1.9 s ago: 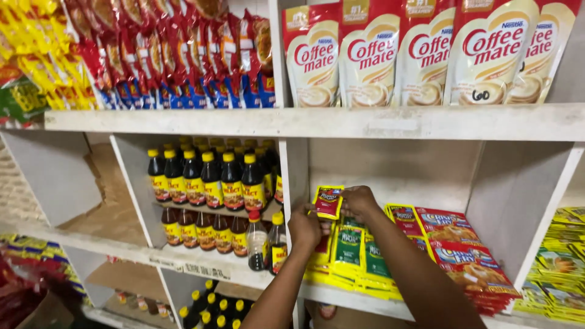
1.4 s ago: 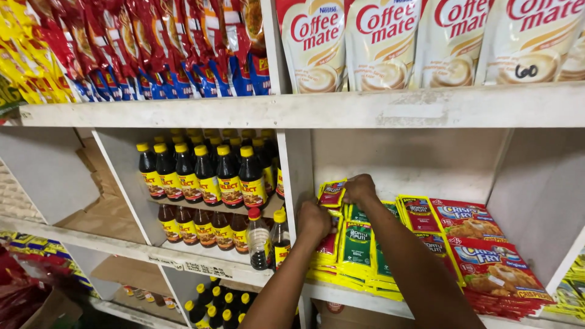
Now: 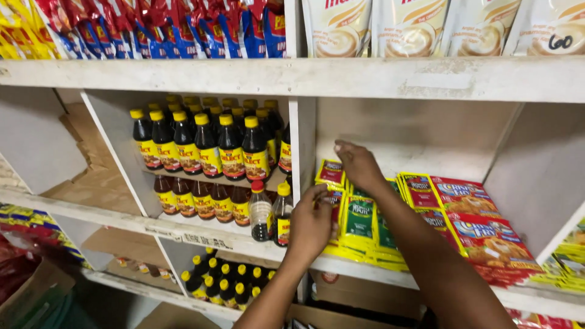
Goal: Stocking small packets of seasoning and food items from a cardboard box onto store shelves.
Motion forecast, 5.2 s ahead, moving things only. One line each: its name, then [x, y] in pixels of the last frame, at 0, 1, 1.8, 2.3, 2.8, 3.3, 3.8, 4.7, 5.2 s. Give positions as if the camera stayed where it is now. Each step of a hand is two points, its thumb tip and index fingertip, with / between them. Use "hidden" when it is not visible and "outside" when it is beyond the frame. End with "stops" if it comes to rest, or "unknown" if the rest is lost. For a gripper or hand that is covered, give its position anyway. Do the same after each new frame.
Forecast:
left hand: [328, 202]/[328, 188] outside outside outside outside outside outside outside outside
right hand: [339, 153]/[336, 150] outside outside outside outside outside outside outside outside

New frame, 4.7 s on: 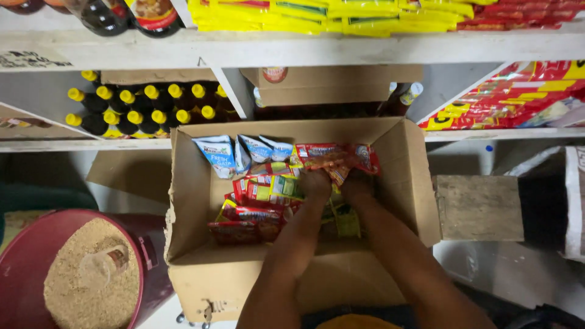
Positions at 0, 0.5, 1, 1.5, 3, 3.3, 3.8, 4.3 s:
red and yellow Datu Puti sachet: hidden hidden [337, 176] [318, 174] [296, 209] stops
green and yellow Datu Puti sachet: [285, 187] [285, 187] [298, 194] [283, 198] stops
red Crispy Fry packet strip: [335, 158] [335, 158] [313, 164] stops
green and yellow Datu Puti sachet: hidden hidden hidden hidden [346, 187] [345, 167] stops
left hand: [334, 175]/[329, 170] [338, 172]/[336, 163] [299, 183]/[295, 172] [311, 175]/[310, 169] [231, 206]/[230, 196] [241, 201]/[233, 178] [282, 184]/[280, 176] [252, 201]/[239, 176]
right hand: [336, 166]/[335, 158] [338, 174]/[337, 163] [334, 162]/[326, 157] [330, 166]/[329, 159] [355, 197]/[351, 172] [330, 191]/[331, 169] [314, 176]/[314, 160] [313, 199]/[308, 191]

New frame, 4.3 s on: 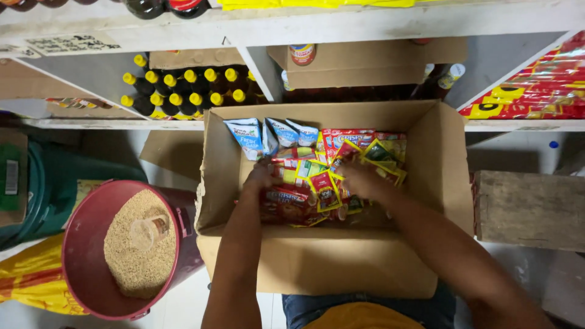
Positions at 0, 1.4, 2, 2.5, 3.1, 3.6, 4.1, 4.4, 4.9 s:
red and yellow Datu Puti sachet: [324, 190] [333, 149] [333, 155] [338, 151] [349, 159] [352, 157] [350, 136] [335, 55] outside
left hand: [281, 183]/[270, 159] [330, 166]/[329, 163] [330, 141]/[343, 136] [339, 137]/[354, 136] [361, 159]/[360, 146] [357, 166]/[357, 153] [338, 143]/[345, 136] [310, 67]/[313, 55] outside
right hand: [341, 182]/[337, 174] [342, 153]/[348, 142] [332, 154]/[336, 137] [344, 143]/[350, 122] [359, 128]/[362, 136] [371, 136]/[363, 143] [369, 113]/[354, 121] [367, 21]/[350, 36] outside

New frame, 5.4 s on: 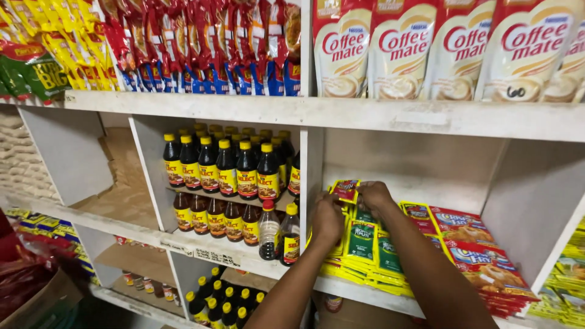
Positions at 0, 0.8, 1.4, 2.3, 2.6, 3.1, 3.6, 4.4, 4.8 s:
red and yellow Datu Puti sachet: [345, 190] [339, 198] [336, 197] [333, 196] [338, 194] stops
left hand: [332, 205]/[336, 197] [329, 218]/[332, 204] [323, 272]/[331, 258] [324, 299]/[334, 287] [325, 300]/[332, 286] outside outside outside outside
right hand: [358, 187]/[354, 189] [350, 193]/[353, 194] [332, 196]/[334, 193] [343, 178]/[337, 180] [362, 177]/[356, 177] outside outside outside outside

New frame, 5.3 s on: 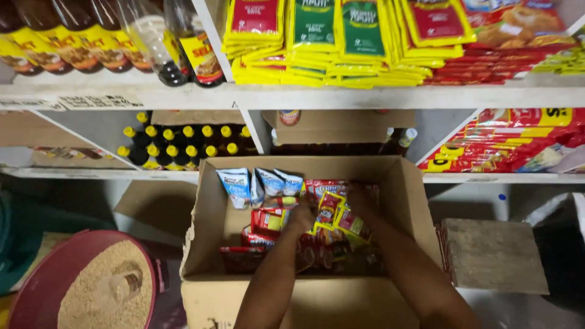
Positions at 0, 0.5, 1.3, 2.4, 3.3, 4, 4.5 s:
green and yellow Datu Puti sachet: hidden hidden [328, 211] [326, 202] [341, 230] [344, 209] [345, 102]
red and yellow Datu Puti sachet: [328, 209] [333, 198] hidden hidden hidden hidden hidden
left hand: [315, 211]/[314, 206] [305, 212]/[301, 202] [330, 212]/[333, 207] [322, 195]/[333, 197] [348, 241]/[348, 231] [328, 223]/[335, 217] [322, 123]/[320, 107]
right hand: [347, 191]/[342, 188] [323, 219]/[319, 217] [325, 188]/[326, 189] [324, 194]/[319, 175] [350, 213]/[349, 220] [360, 196]/[350, 196] [373, 89]/[367, 73]

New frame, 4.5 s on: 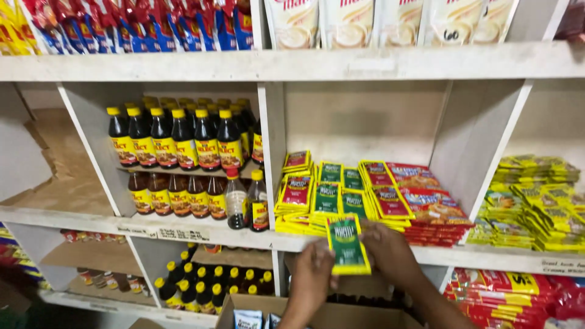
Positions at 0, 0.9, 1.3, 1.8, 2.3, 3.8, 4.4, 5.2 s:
green and yellow Datu Puti sachet: [346, 244] [328, 169] [325, 172] [319, 167] [319, 169] hidden hidden hidden
left hand: [333, 254]/[331, 245] [313, 160]/[315, 160] [307, 157]/[308, 153] [311, 165]/[307, 158] [301, 171]/[301, 165] outside outside outside
right hand: [362, 238]/[359, 229] [336, 168]/[337, 167] [334, 172]/[336, 171] [318, 173]/[317, 171] [323, 172]/[323, 167] outside outside outside

